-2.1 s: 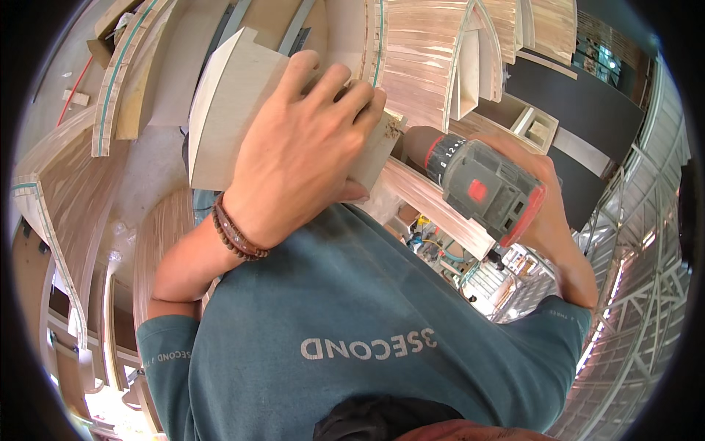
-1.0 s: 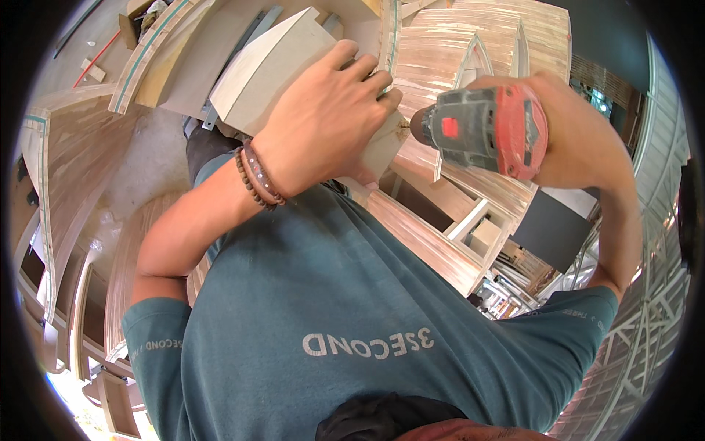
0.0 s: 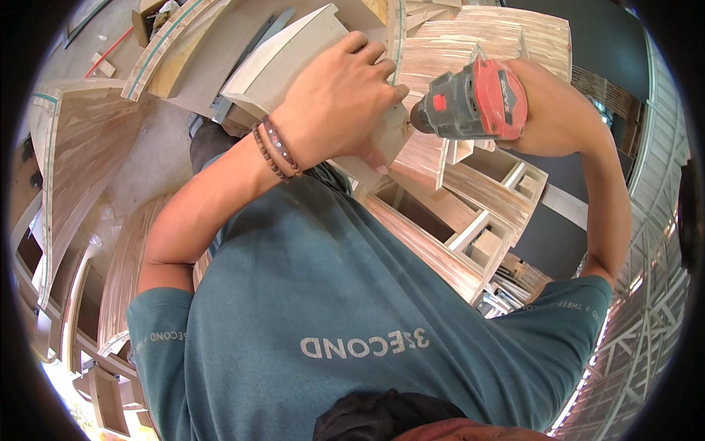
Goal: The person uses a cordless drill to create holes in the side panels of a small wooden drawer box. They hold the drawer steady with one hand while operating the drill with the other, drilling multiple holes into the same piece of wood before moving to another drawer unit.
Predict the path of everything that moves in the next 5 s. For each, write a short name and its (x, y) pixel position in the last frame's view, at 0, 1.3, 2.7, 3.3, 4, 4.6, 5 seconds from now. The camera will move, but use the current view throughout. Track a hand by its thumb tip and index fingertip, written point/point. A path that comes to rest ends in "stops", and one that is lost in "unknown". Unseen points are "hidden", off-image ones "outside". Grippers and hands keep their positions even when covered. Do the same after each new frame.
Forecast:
gray and red cordless drill: (468, 103) (494, 181) (446, 174) (453, 172) (456, 169) (462, 170) (465, 169)
small wooden drawer box: (317, 93) (331, 102) (338, 111) (333, 110) stops
right hand: (495, 134)/(481, 89) (477, 217)/(496, 166) (428, 205)/(458, 166) (437, 202)/(460, 162) (444, 200)/(472, 155) (450, 203)/(477, 160) (460, 201)/(488, 157)

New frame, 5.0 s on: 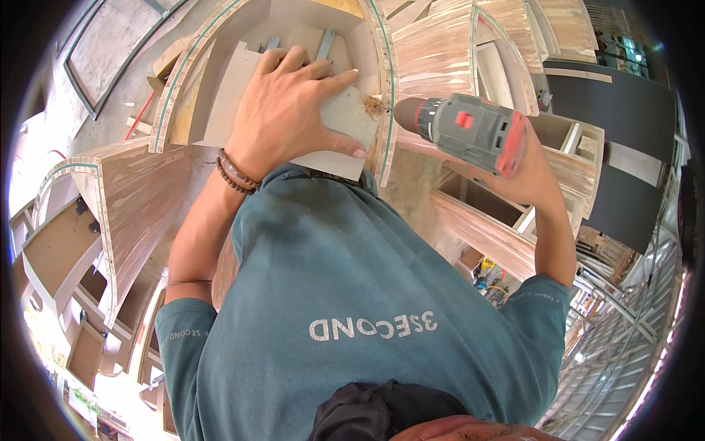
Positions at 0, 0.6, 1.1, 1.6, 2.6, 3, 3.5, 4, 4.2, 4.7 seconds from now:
gray and red cordless drill: (467, 130) (471, 124) (443, 98) (413, 77) (432, 82) (447, 99) (434, 89) (444, 106) (447, 105) (458, 111)
right hand: (471, 167)/(490, 109) (480, 170)/(476, 94) (464, 124)/(451, 67) (449, 90)/(420, 51) (456, 115)/(454, 78) (469, 141)/(463, 81) (462, 125)/(460, 78) (469, 134)/(471, 101) (469, 137)/(471, 105) (476, 144)/(473, 104)

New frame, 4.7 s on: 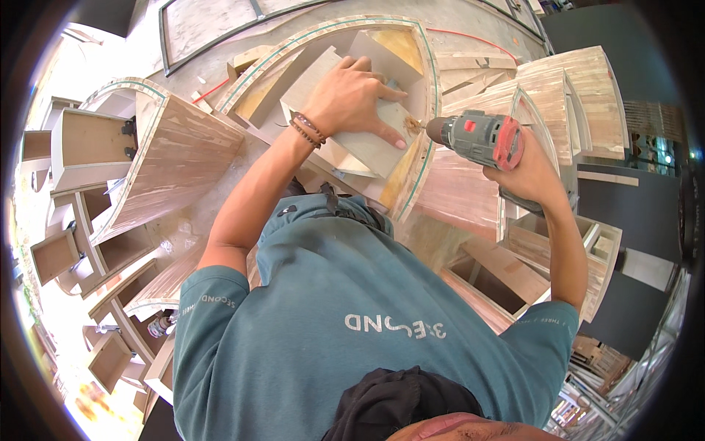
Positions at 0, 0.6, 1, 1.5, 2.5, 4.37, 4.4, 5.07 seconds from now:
gray and red cordless drill: (478, 138) (496, 119) (416, 59) (397, 38) (380, 17) (386, 45) (385, 45) (419, 57)
small wooden drawer box: (349, 117) (334, 105) (341, 108) (346, 116) (335, 116) (349, 129) stops
left hand: (398, 149)/(399, 94) (341, 89)/(306, 41) (314, 51)/(339, 62) (346, 54)/(344, 81) (345, 69)/(331, 83) (359, 69)/(343, 83) (359, 71)/(343, 83) (352, 72)/(341, 86)
right hand: (490, 167)/(491, 135) (485, 160)/(502, 94) (425, 89)/(419, 35) (397, 61)/(387, 25) (363, 27)/(376, 23) (386, 68)/(378, 37) (388, 69)/(378, 37) (430, 87)/(411, 38)

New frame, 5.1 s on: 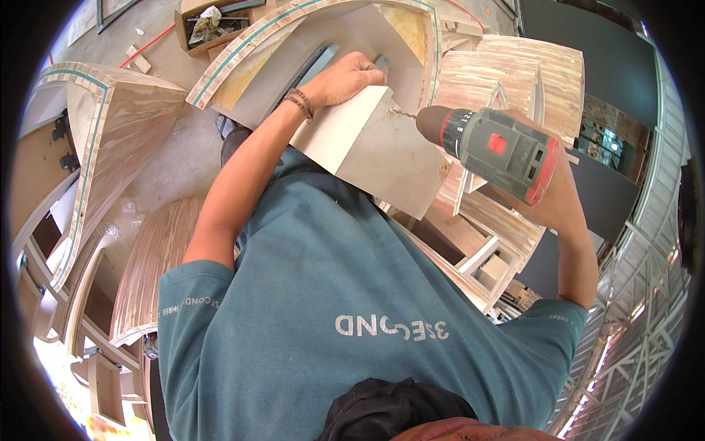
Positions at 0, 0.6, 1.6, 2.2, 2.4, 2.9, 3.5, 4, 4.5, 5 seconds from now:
gray and red cordless drill: (498, 150) (482, 135) (502, 153) (504, 155) (498, 161) (498, 164) (483, 165) (485, 171) (497, 161) (470, 159)
left hand: (382, 81)/(361, 90) (381, 78)/(363, 87) (374, 82)/(350, 85) (373, 83)/(349, 87) (376, 84)/(351, 89) (377, 87)/(352, 90) (378, 91)/(353, 93) (368, 93)/(346, 90) stops
right hand: (496, 186)/(498, 122) (486, 169)/(502, 113) (497, 190)/(505, 117) (493, 190)/(486, 125) (490, 190)/(484, 127) (481, 188)/(481, 126) (472, 183)/(471, 129) (481, 198)/(479, 136) (481, 196)/(479, 132) (470, 184)/(462, 124)

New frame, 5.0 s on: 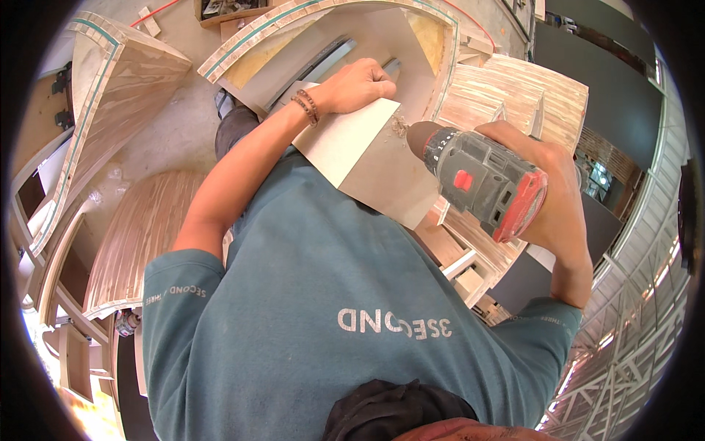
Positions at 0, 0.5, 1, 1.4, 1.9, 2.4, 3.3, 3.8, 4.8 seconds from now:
gray and red cordless drill: (484, 181) (487, 177) (511, 170) (511, 147) (492, 109) (475, 86) (463, 104) (475, 115) (493, 146)
right hand: (478, 203)/(482, 148) (479, 206)/(482, 143) (504, 206)/(501, 137) (518, 185)/(508, 121) (524, 137)/(509, 65) (524, 114)/(499, 37) (500, 144)/(480, 67) (499, 137)/(471, 67) (507, 174)/(491, 109)

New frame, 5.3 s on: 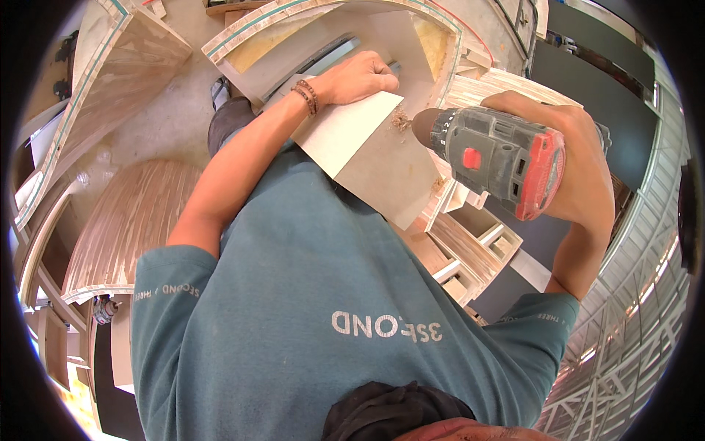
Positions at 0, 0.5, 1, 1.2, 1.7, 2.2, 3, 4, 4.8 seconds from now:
gray and red cordless drill: (495, 157) (505, 182) (480, 202) (471, 199) (458, 190) (452, 193) (450, 201) (466, 195) (460, 203)
small wooden drawer box: (366, 155) (366, 155) (356, 151) (351, 151) (342, 149) (339, 149) (332, 158) (341, 161) (336, 153)
left hand: (392, 85)/(364, 85) (391, 85)/(364, 85) (381, 79)/(354, 82) (375, 75)/(350, 80) (369, 69)/(340, 74) (367, 73)/(338, 76) (359, 77)/(329, 76) (364, 83)/(335, 78) (361, 76)/(332, 76)
right hand: (501, 180)/(495, 119) (503, 200)/(504, 139) (465, 210)/(477, 163) (464, 192)/(471, 153) (451, 185)/(457, 148) (447, 198)/(457, 154) (445, 205)/(451, 153) (451, 215)/(457, 156) (446, 206)/(458, 160)

